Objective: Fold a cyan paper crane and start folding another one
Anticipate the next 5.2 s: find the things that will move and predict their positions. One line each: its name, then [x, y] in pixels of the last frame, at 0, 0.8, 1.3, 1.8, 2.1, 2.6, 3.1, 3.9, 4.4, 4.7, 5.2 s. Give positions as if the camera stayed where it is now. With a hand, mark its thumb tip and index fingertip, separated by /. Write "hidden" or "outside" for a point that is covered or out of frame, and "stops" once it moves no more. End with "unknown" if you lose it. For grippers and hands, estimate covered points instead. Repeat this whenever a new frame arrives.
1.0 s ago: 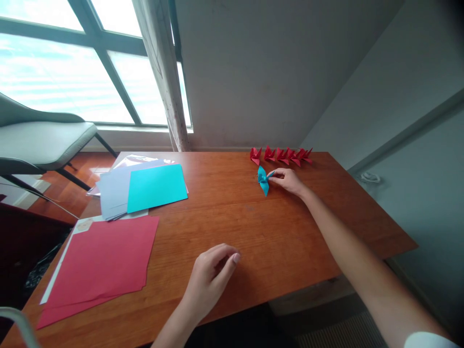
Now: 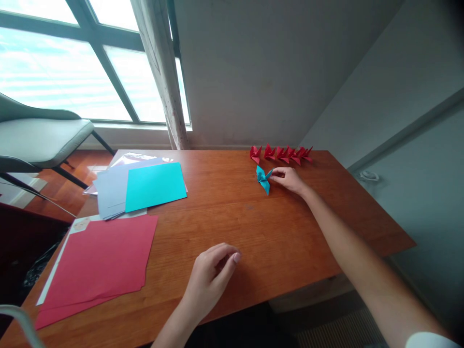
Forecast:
cyan square paper sheet: [155, 186] [155, 186] [155, 186] [156, 187] [155, 188] [155, 186] [229, 235] [224, 227] [223, 229] [223, 240] [222, 242]
left hand: [239, 254]/[240, 264] [240, 254]/[241, 264] [168, 242]/[174, 235] [151, 209]/[158, 206] [154, 208]/[155, 206] [149, 197]/[148, 203] [201, 251]/[209, 247] [238, 279]/[237, 245] [246, 287]/[240, 245] [247, 291]/[239, 249] [248, 283]/[237, 243]
right hand: [269, 178]/[268, 177] [282, 182]/[277, 186] [230, 231]/[229, 238] [234, 228]/[234, 234] [234, 228]/[234, 234] [235, 227]/[234, 234] [259, 242]/[242, 225] [242, 228]/[234, 222] [233, 222]/[222, 220] [230, 223]/[221, 227] [228, 226]/[221, 230]

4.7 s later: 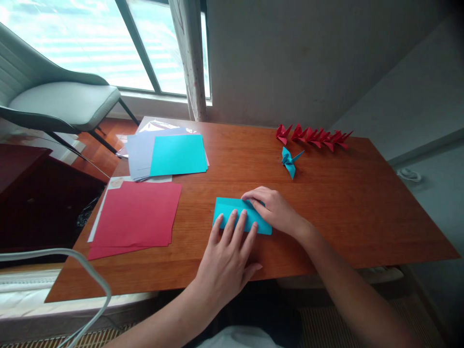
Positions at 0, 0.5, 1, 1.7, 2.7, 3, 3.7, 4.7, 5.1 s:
cyan square paper sheet: [243, 215] [242, 216] [242, 216] [243, 216] [259, 220] [258, 225] stops
left hand: [262, 263]/[257, 225] [263, 256]/[255, 219] [263, 253]/[254, 216] [263, 253]/[255, 219] [236, 213]/[228, 195] [237, 218]/[231, 217] [236, 218]/[229, 222] [236, 221]/[228, 219] [236, 222]/[228, 218]
right hand: [250, 199]/[241, 202] [248, 202]/[241, 205] [249, 203]/[240, 205] [261, 214]/[259, 204] [287, 216]/[285, 213] [287, 215]/[287, 213] [288, 218]/[291, 213] stops

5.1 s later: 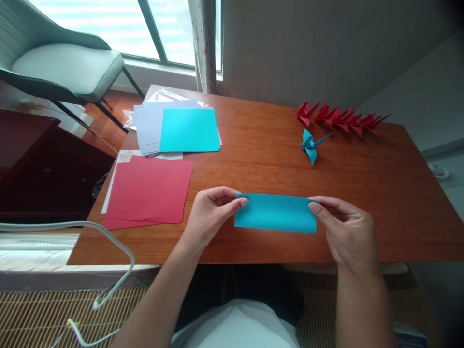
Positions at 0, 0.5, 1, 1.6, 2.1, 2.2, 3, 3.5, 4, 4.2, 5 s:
cyan square paper sheet: [275, 213] [276, 213] [274, 212] [274, 211] [275, 212] [275, 212] [274, 212] [274, 211] [274, 213] [272, 214] [257, 193]
left hand: [252, 205]/[243, 200] [251, 202]/[242, 201] [249, 200]/[241, 198] [250, 199]/[242, 198] [250, 199]/[242, 198] [250, 199]/[242, 198] [250, 198]/[242, 199] [249, 199]/[242, 199] [251, 199]/[242, 200] [250, 199]/[241, 201] [233, 184]/[230, 185]
right hand: [308, 205]/[312, 199] [308, 205]/[311, 199] [307, 204]/[308, 199] [308, 203]/[308, 199] [307, 203]/[309, 199] [307, 203]/[309, 199] [308, 203]/[308, 199] [308, 203]/[308, 199] [307, 203]/[308, 199] [304, 202]/[304, 199] [277, 183]/[278, 186]

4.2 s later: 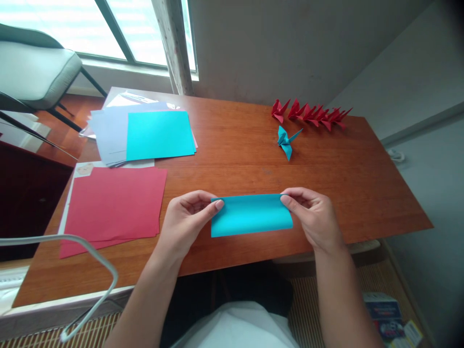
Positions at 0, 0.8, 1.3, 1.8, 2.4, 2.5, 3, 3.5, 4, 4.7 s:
cyan square paper sheet: [251, 215] [238, 194] [239, 195] [241, 197] [240, 195] [241, 195] [243, 195] [238, 197] stops
left hand: [226, 203]/[219, 205] [213, 188]/[210, 189] [218, 189]/[229, 193] [235, 196]/[228, 192] [237, 204]/[228, 191] [237, 204]/[228, 191] [245, 204]/[232, 189] [234, 211]/[230, 190] [219, 218]/[230, 191] [252, 243]/[242, 213]
right hand: [281, 199]/[281, 196] [257, 182]/[258, 185] [250, 184]/[249, 187] [239, 195]/[249, 183] [243, 207]/[250, 187] [248, 208]/[250, 187] [265, 205]/[255, 191] [265, 205]/[254, 189] [264, 206]/[255, 188] [253, 223]/[243, 209]

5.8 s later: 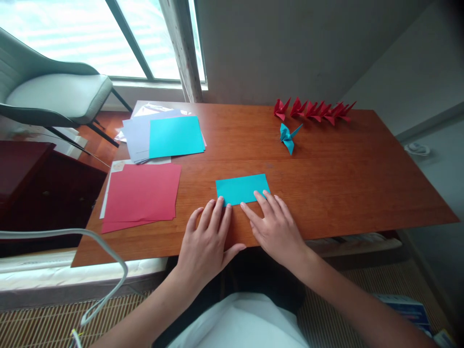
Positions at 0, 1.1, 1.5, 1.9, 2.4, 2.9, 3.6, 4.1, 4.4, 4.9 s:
cyan square paper sheet: [243, 189] [242, 192] [245, 193] [244, 193] [245, 192] [245, 192] [245, 193] [247, 193] [238, 210] [236, 212]
left hand: [243, 242]/[230, 207] [238, 243]/[227, 208] [230, 239]/[220, 209] [260, 240]/[251, 210] [273, 237]/[258, 203] [242, 234]/[233, 206] [238, 241]/[232, 210] [229, 220]/[236, 201] [233, 214]/[231, 187] [237, 216]/[233, 189]
right hand: [254, 221]/[242, 204] [258, 222]/[256, 203] [263, 220]/[268, 198] [262, 220]/[268, 198] [272, 216]/[268, 200] [274, 216]/[270, 201] [273, 193]/[275, 175] [273, 220]/[260, 212] [250, 240]/[236, 234] [246, 233]/[240, 214]

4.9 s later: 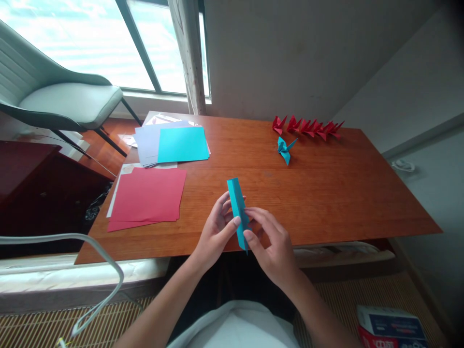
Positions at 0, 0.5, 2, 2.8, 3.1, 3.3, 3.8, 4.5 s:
cyan square paper sheet: [239, 213] [245, 212] [240, 202] stops
left hand: [239, 216]/[235, 192] [246, 222]/[235, 191] [230, 208]/[243, 199] [225, 201]/[234, 194] [225, 200]/[232, 193] [225, 200]/[231, 193] [224, 200]/[232, 192] [237, 214]/[244, 201]
right hand: [247, 232]/[242, 215] [252, 221]/[251, 206] [248, 220]/[241, 204] [259, 201]/[258, 186] [258, 202]/[257, 187] [258, 202]/[258, 187] [260, 201]/[259, 184] [257, 223]/[251, 206]

